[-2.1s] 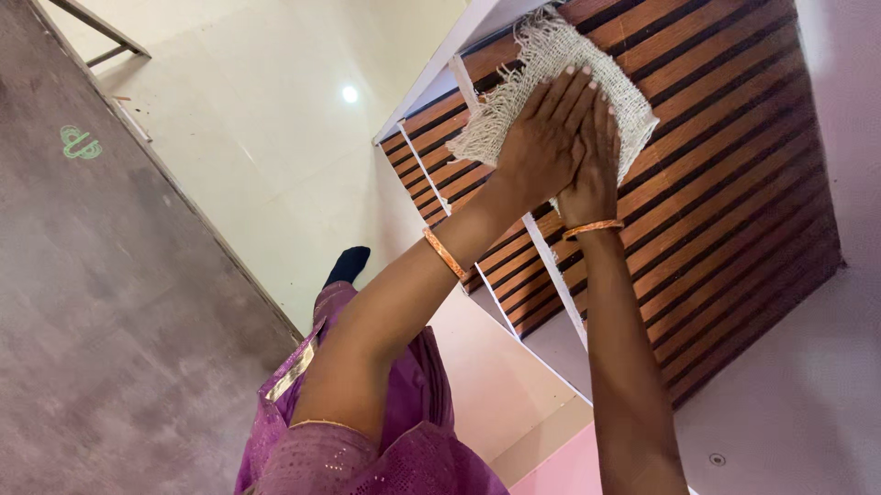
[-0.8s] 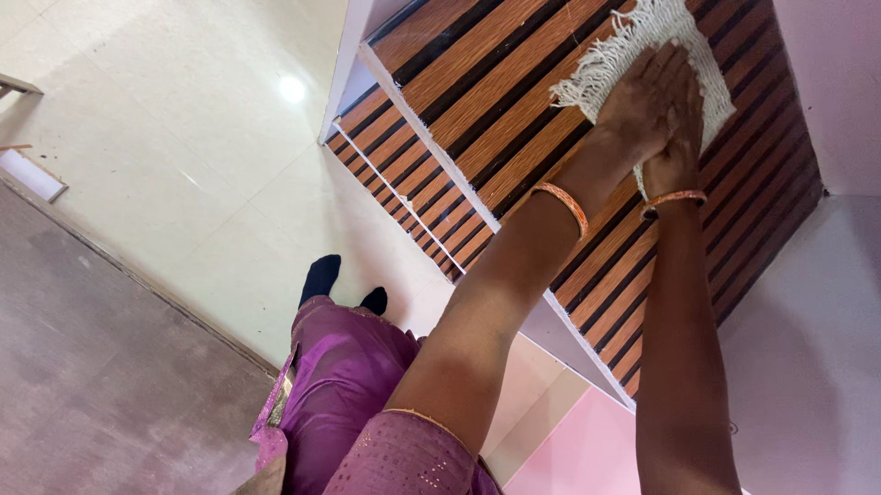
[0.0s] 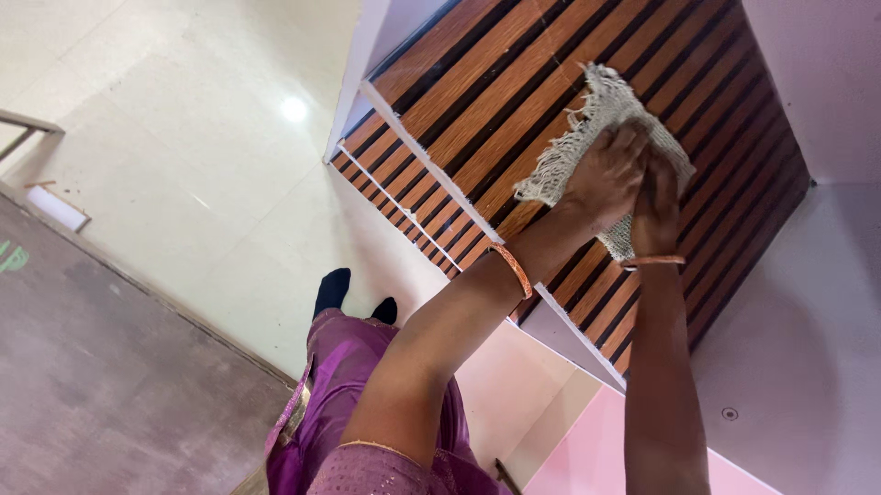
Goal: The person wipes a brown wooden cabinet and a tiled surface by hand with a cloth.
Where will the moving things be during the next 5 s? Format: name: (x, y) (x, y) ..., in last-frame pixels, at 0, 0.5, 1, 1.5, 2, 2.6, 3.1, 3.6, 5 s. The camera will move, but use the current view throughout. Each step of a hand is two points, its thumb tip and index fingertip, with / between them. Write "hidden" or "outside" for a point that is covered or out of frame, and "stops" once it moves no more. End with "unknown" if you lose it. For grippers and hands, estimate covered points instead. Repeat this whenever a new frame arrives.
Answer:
beige fringed woven cloth: (611, 159) (607, 140) (558, 87) (578, 104) hidden hidden hidden hidden (486, 221)
left hand: (629, 179)/(631, 154) (617, 156)/(631, 110) (579, 81)/(574, 22) (607, 81)/(601, 37) (555, 188)/(549, 182) (528, 249)/(523, 243) (545, 266)/(540, 260) (545, 261)/(543, 255) (515, 193)/(516, 183)
right hand: (646, 170)/(642, 145) (608, 152)/(634, 114) (567, 82)/(582, 36) (598, 94)/(613, 64) (621, 231)/(624, 222) (660, 312)/(662, 304) (638, 319)/(639, 311) (617, 302)/(617, 294) (509, 218)/(517, 198)

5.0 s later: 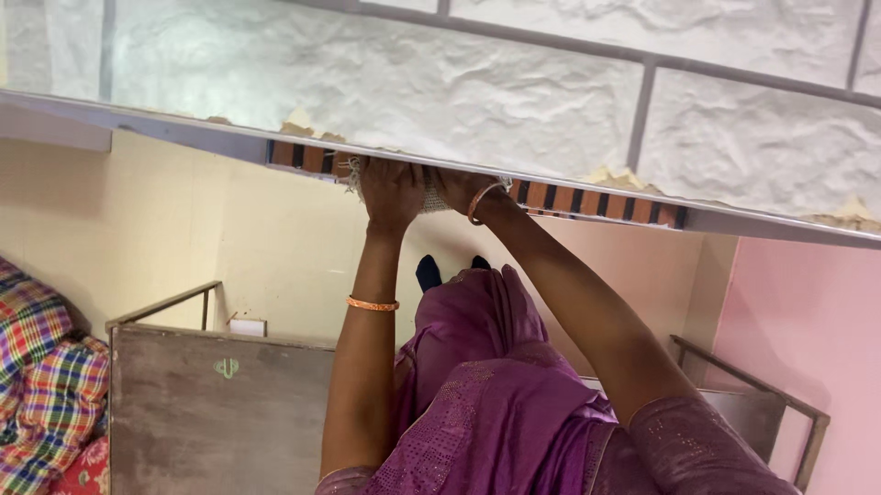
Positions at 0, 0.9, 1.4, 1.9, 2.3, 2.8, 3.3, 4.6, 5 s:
beige fringed woven cloth: (413, 187) (566, 218) (652, 235) outside outside outside outside outside outside
left hand: (413, 156)/(407, 149) (579, 232)/(580, 218) (644, 259)/(664, 217) outside outside outside outside outside outside
right hand: (433, 170)/(430, 151) (610, 237)/(607, 226) (645, 270)/(666, 235) (879, 368)/outside outside outside outside outside outside

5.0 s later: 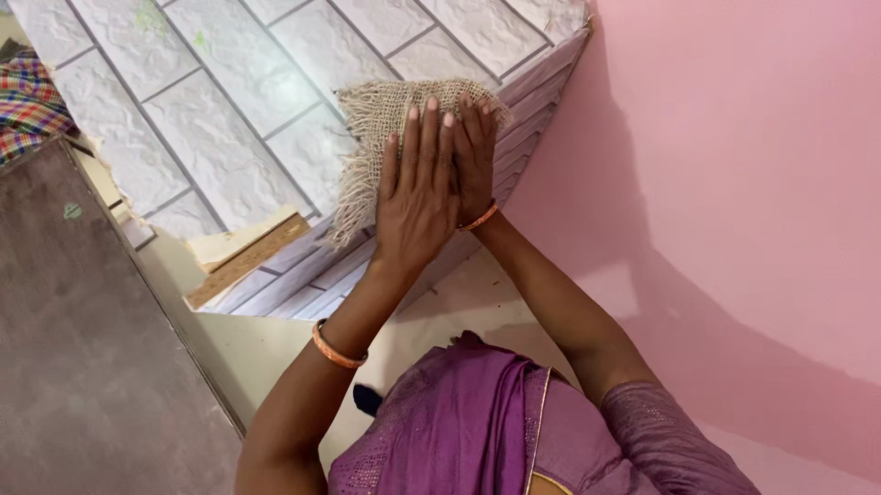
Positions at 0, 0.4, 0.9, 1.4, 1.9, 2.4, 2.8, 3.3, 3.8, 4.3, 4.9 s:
beige fringed woven cloth: (413, 148) (503, 82) (497, 94) (397, 185) (329, 253) (341, 270) (404, 231) (504, 149) (501, 178) (456, 222) (380, 257)
left hand: (449, 177)/(443, 115) (531, 113)/(548, 52) (506, 134)/(525, 100) (424, 215)/(420, 189) (354, 272)/(336, 255) (363, 285)/(344, 274) (420, 253)/(412, 231) (502, 177)/(513, 153) (500, 203)/(508, 184) (459, 254)/(459, 246) (393, 280)/(383, 261)
right hand: (436, 150)/(451, 112) (506, 92)/(546, 46) (493, 112)/(515, 81) (418, 193)/(423, 156) (341, 270)/(327, 249) (355, 277)/(339, 271) (410, 230)/(419, 226) (495, 158)/(508, 143) (487, 186)/(506, 167) (458, 224)/(474, 200) (390, 271)/(385, 255)

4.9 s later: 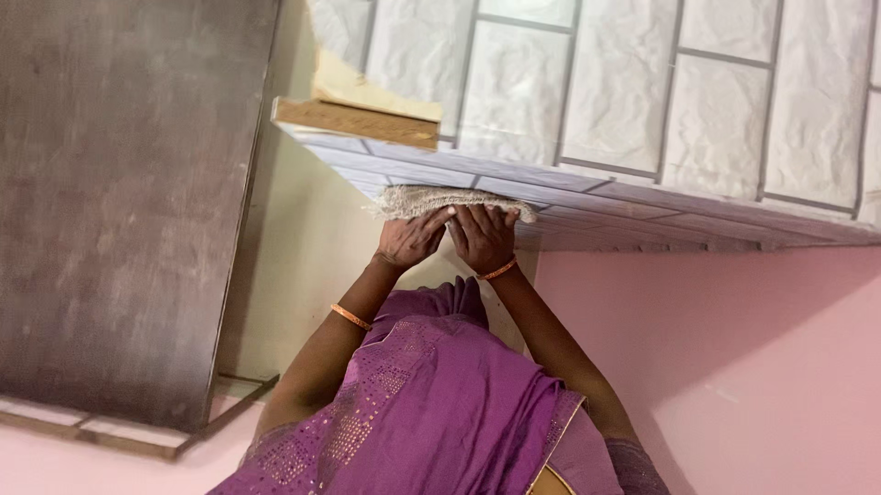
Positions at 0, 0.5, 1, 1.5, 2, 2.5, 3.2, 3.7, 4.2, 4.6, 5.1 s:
beige fringed woven cloth: (454, 202) (434, 169) (407, 116) (407, 113) (415, 36) outside outside outside outside outside outside
left hand: (444, 229)/(452, 208) (429, 200)/(440, 169) (397, 179)/(411, 94) (417, 89)/(447, 8) (417, 4)/outside outside outside outside outside outside outside
right hand: (450, 220)/(459, 205) (443, 194)/(464, 165) (401, 146)/(436, 92) (399, 80)/(441, 5) outside outside outside outside outside outside outside

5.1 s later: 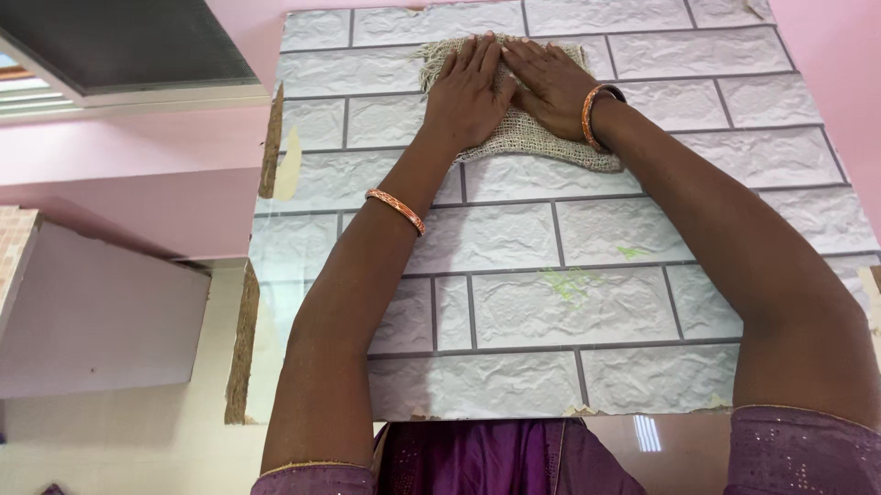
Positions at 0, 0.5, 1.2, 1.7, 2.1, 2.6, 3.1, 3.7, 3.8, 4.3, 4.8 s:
beige fringed woven cloth: (512, 102) (576, 120) (517, 225) (485, 305) (446, 372) (367, 388) (184, 489) (117, 462) (95, 458) outside outside
left hand: (512, 77)/(493, 39) (581, 97)/(575, 50) (531, 236)/(509, 158) (511, 346)/(473, 242) (438, 463)/(443, 319) (392, 448)/(365, 380) outside/(115, 481) (125, 490)/(69, 449) (105, 486)/(52, 445) outside outside
right hand: (510, 95)/(505, 46) (577, 115)/(580, 64) (521, 253)/(503, 177) (520, 387)/(463, 258) (480, 489)/(411, 340) (417, 444)/(361, 386) (240, 487)/(166, 469) (137, 466)/(86, 456) (114, 461)/(57, 457) outside outside

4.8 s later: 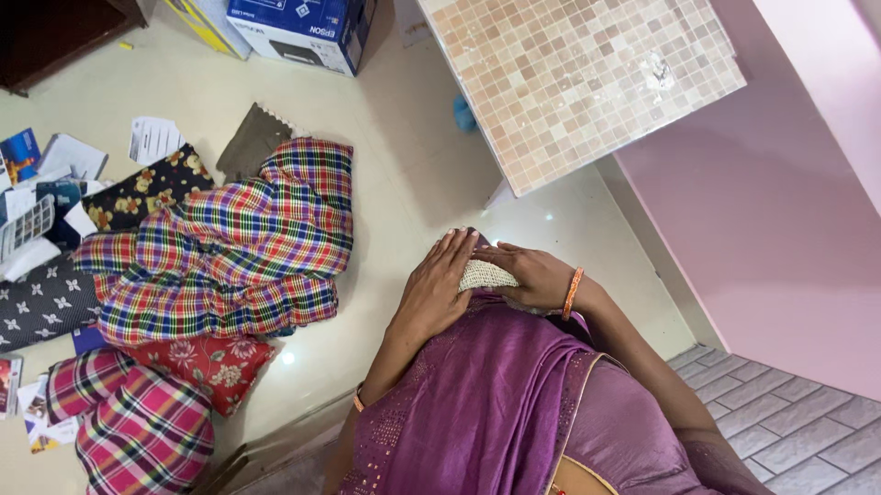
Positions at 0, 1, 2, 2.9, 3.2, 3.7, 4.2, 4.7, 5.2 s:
beige fringed woven cloth: (485, 275) outside outside outside outside outside outside outside outside
left hand: (468, 289)/(469, 230) outside outside outside outside outside outside outside outside
right hand: (486, 294)/(468, 247) outside outside outside outside outside outside outside outside

